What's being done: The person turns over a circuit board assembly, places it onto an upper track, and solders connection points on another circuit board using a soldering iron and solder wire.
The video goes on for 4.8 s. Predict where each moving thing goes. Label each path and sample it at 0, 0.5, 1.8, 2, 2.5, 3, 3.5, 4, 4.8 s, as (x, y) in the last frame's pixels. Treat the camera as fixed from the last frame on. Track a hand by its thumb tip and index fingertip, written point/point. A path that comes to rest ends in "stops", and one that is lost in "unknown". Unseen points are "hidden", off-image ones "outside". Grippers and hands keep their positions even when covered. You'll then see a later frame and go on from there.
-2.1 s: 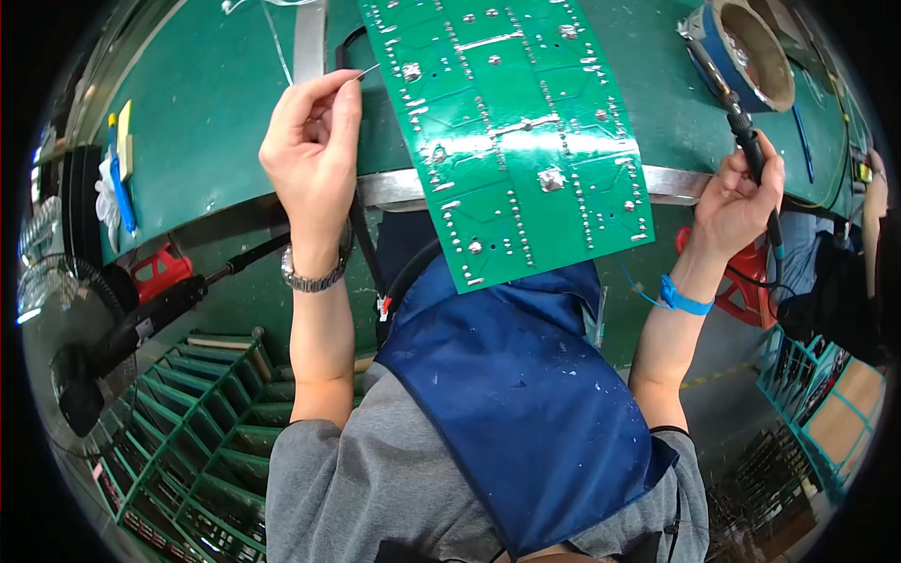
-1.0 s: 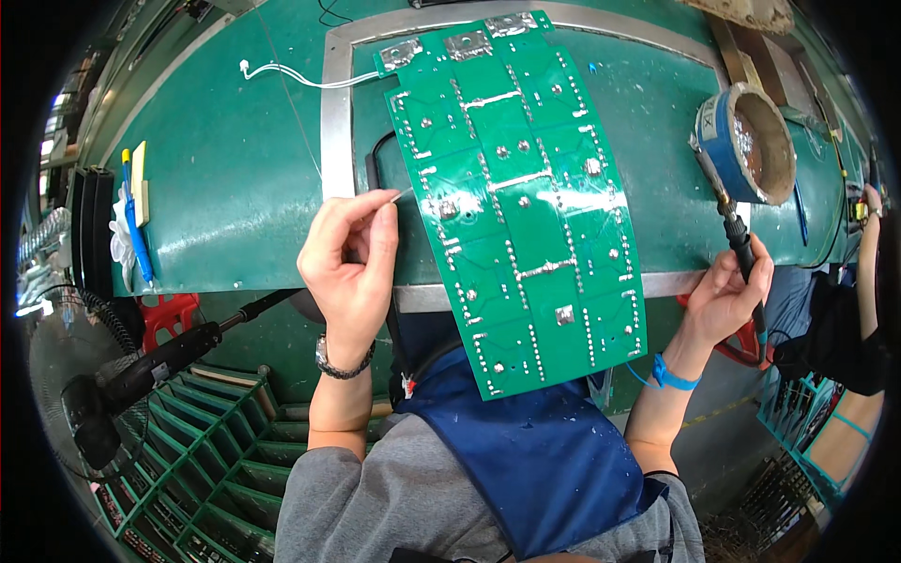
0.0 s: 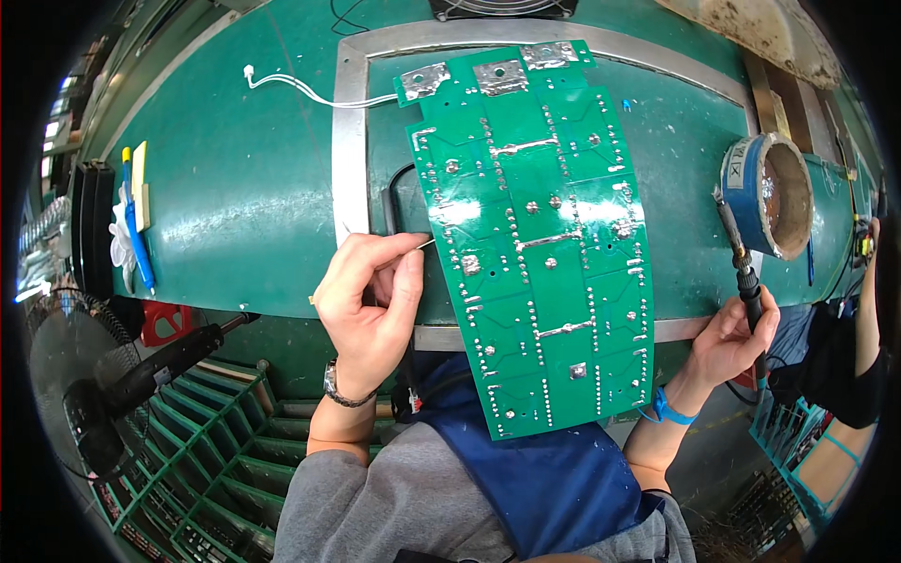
green circuit board assembly: (543, 236) (543, 236) (543, 236) (543, 236) (543, 236) (543, 236) (543, 236) (514, 226) (537, 177)
black soldering iron: (748, 284) (749, 283) (745, 282) (744, 281) (780, 296) (811, 290) (830, 164) (823, 147) (823, 147)
thin solder wire: (425, 243) (429, 241) (449, 221) (459, 205) (483, 166) stops
left hand: (413, 252)/(413, 239) (413, 252)/(410, 232) (459, 230)/(467, 193) (485, 222)/(493, 177) (409, 212)/(383, 202) (361, 208)/(349, 162) (421, 153)/(424, 82) (529, 64)/(518, 36) outside
right hand: (777, 319)/(758, 285) (779, 316)/(759, 281) (772, 316)/(754, 285) (773, 316)/(755, 284) (799, 332)/(787, 294) (824, 315)/(817, 298) (850, 209)/(829, 174) (826, 289)/(809, 277) (680, 385)/(684, 396)

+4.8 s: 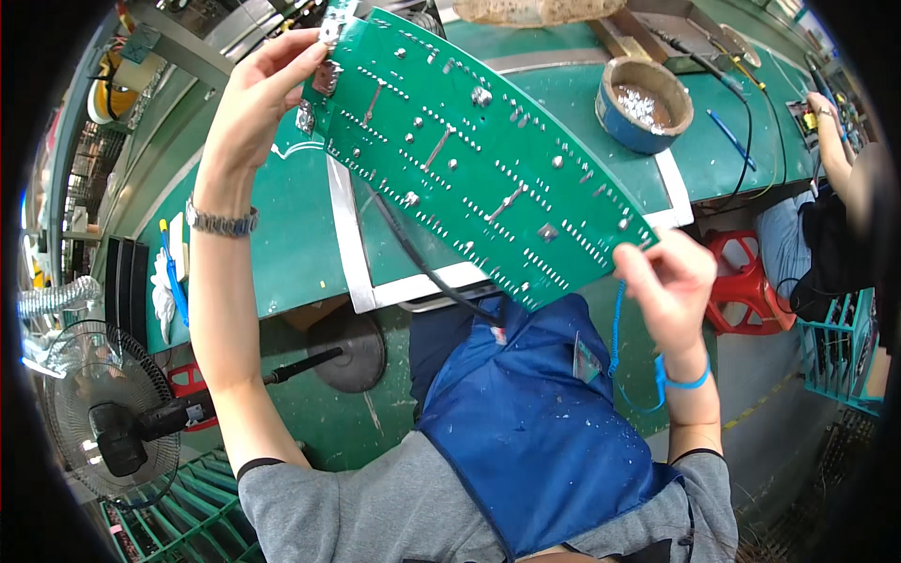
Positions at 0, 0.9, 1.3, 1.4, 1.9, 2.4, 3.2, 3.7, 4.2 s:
green circuit board assembly: (458, 162) (496, 246) (495, 254) (494, 252) (494, 251) (477, 197) (508, 126) (541, 177) (533, 208)
left hand: (329, 55)/(340, 46) (332, 283)/(331, 260) (348, 280)/(343, 258) (348, 281)/(343, 257) (365, 263)/(364, 237) (328, 227)/(329, 213) (681, 175)/(691, 142) (715, 276)/(722, 225) (392, 150)/(419, 119)
right hand: (616, 254)/(631, 269) (637, 256)/(648, 237) (650, 257)/(657, 236) (650, 256)/(657, 237) (652, 250)/(658, 234) (654, 225)/(657, 225) (774, 249)/(771, 176) (736, 241)/(697, 195) (707, 278)/(679, 259)

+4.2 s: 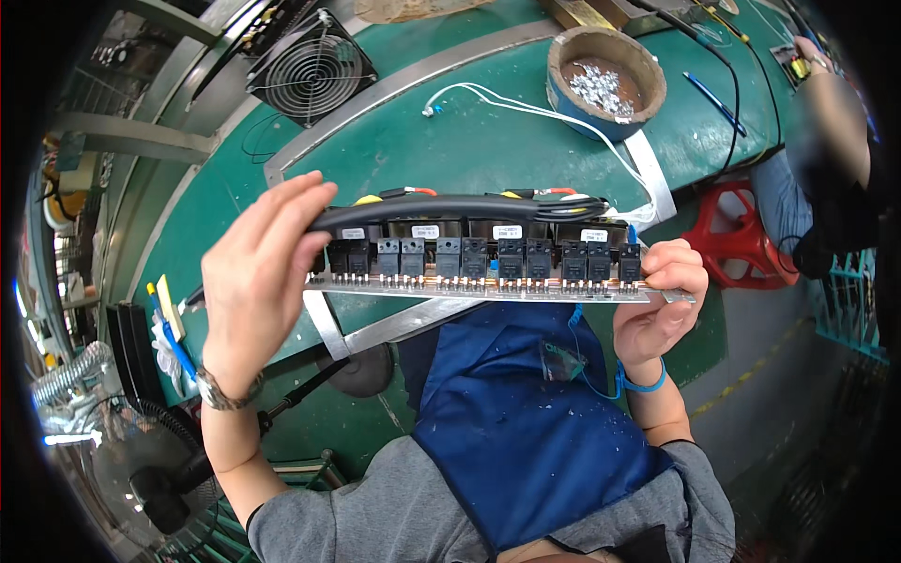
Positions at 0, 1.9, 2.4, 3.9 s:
green circuit board assembly: (472, 251) (488, 242) (482, 247) (468, 230)
green circuit board assembly: (275, 25) (275, 25) (275, 25) outside
left hand: (306, 229)/(324, 188) (331, 180)/(353, 187) (323, 194)/(341, 215) (264, 3)/(257, 21)
right hand: (682, 308)/(653, 277) (672, 261)/(640, 217) (670, 248)/(632, 213) (684, 173)/(622, 196)

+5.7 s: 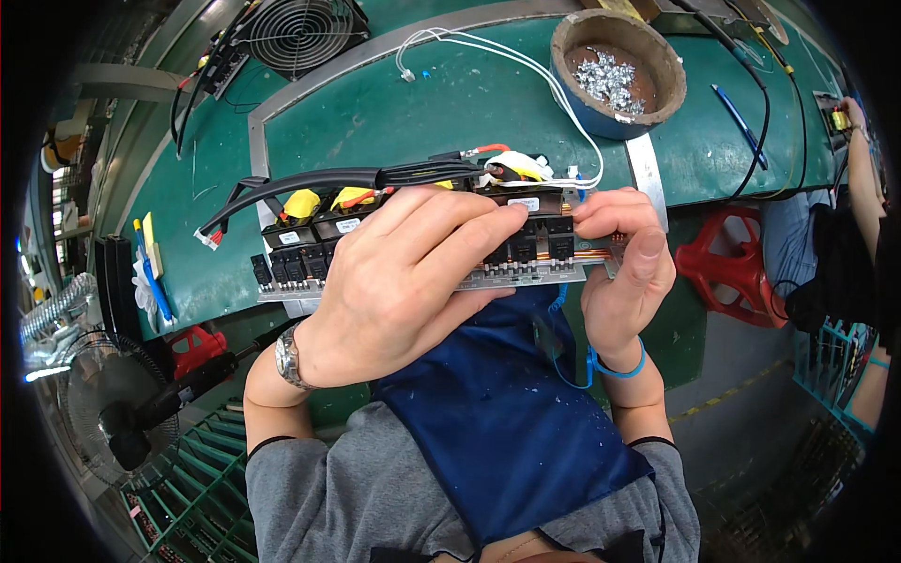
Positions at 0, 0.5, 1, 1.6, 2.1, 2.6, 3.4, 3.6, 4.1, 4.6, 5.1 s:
green circuit board assembly: (500, 246) (527, 254) (519, 248) (523, 238) (523, 235) (501, 225) (452, 231) (458, 240) (441, 204) (461, 225) (455, 223)
black soldering iron: (697, 14) (697, 14) (697, 14) (697, 14) (725, 36) (710, 28) (686, 6) stops
left hand: (489, 293)/(517, 212) (493, 310)/(520, 221) (501, 308)/(534, 211) (501, 288)/(544, 201) (505, 286)/(547, 193) (499, 279)/(534, 167) (442, 296)/(422, 195) (439, 306)/(421, 209) (197, 512)/(426, 557) (158, 458)/(282, 538) (172, 464)/(337, 554)
right hand: (656, 232)/(588, 227) (657, 241)/(588, 235) (652, 230)/(588, 228) (780, 159)/(747, 121) (760, 60)/(735, 51) (730, 35)/(719, 38) (747, 62)/(728, 62) (744, 243)/(707, 201) (622, 248)/(628, 203) (632, 264)/(636, 224) (634, 266)/(635, 224)

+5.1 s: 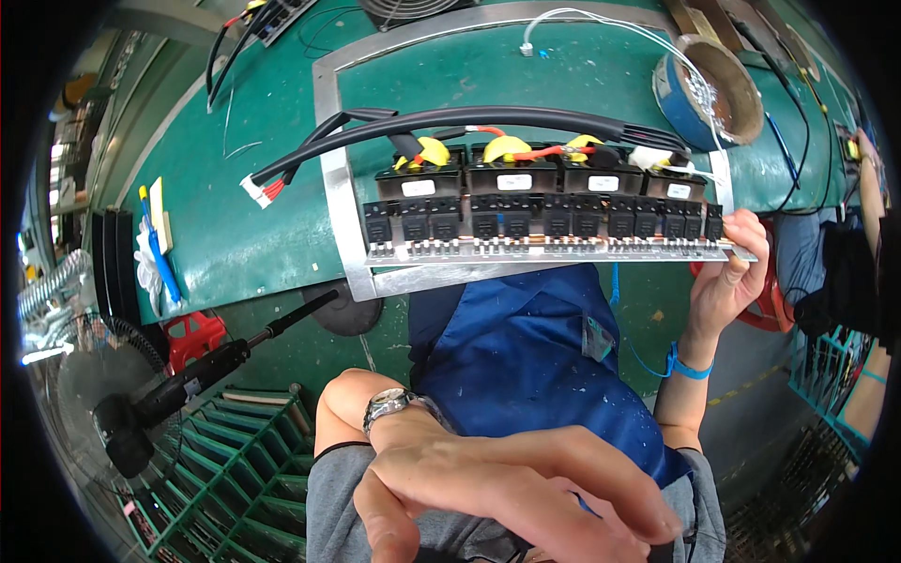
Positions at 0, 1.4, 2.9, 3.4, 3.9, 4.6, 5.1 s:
green circuit board assembly: (542, 208) (553, 213) outside outside outside stops
green circuit board assembly: (279, 17) (279, 17) (279, 17) (279, 17) (279, 17) outside (194, 72)
left hand: outside/(626, 561) (570, 200)/(545, 153) unknown
right hand: (737, 262)/(727, 227) (732, 270)/(724, 238) (682, 212)/(644, 212) (665, 224)/(640, 229) (657, 222)/(637, 231) (645, 206)/(635, 220) (643, 203)/(632, 219)

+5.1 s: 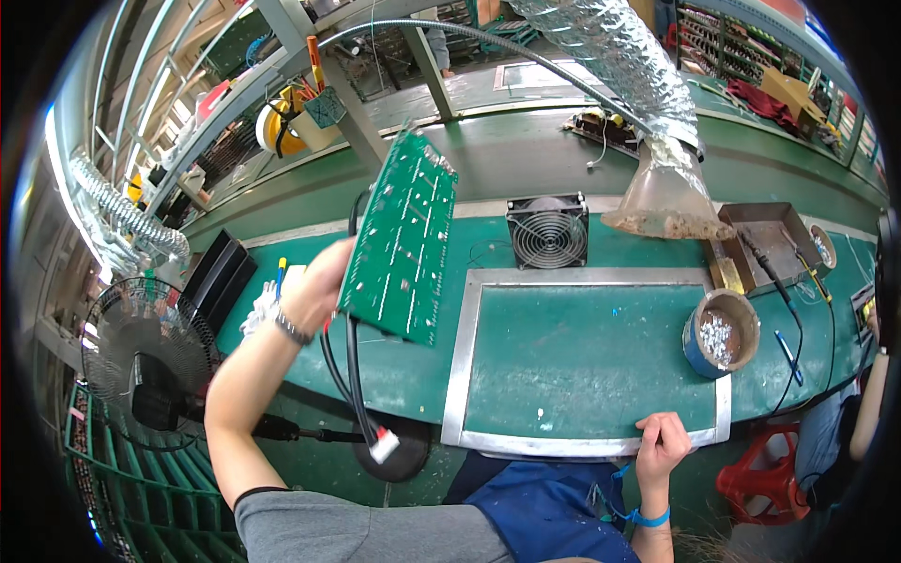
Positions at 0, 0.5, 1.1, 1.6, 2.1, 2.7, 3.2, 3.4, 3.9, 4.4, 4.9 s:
green circuit board assembly: (401, 239) (541, 370) (569, 380) (587, 374) stops
black soldering iron: (763, 262) (763, 262) (763, 262) (763, 262) (769, 268) (783, 303) (712, 333) (626, 305) (605, 304) (599, 308) (591, 314)
thin solder wire: (389, 296) (389, 296) (389, 296) (473, 332) (547, 312) (530, 314) (544, 322) (541, 326) (546, 332) (545, 328) (549, 348)
left hand: (378, 232)/(398, 242) (507, 389)/(529, 397) (523, 378)/(532, 379) (468, 342)/(466, 336) (531, 317)/(536, 317) (521, 318)/(530, 298) (518, 321)/(525, 303) (515, 321)/(521, 307) (517, 323)/(524, 309) (518, 325)/(525, 307) (520, 335)/(529, 319)
right hand: (653, 415)/(645, 427) (605, 487)/(582, 456) (602, 469)/(608, 442) (671, 455)/(672, 432) (796, 292)/(781, 299) (823, 334)/(812, 311) (764, 371)/(762, 355) (676, 325)/(674, 315) (640, 316)/(635, 308) (637, 328)/(632, 318) (632, 342)/(630, 334)

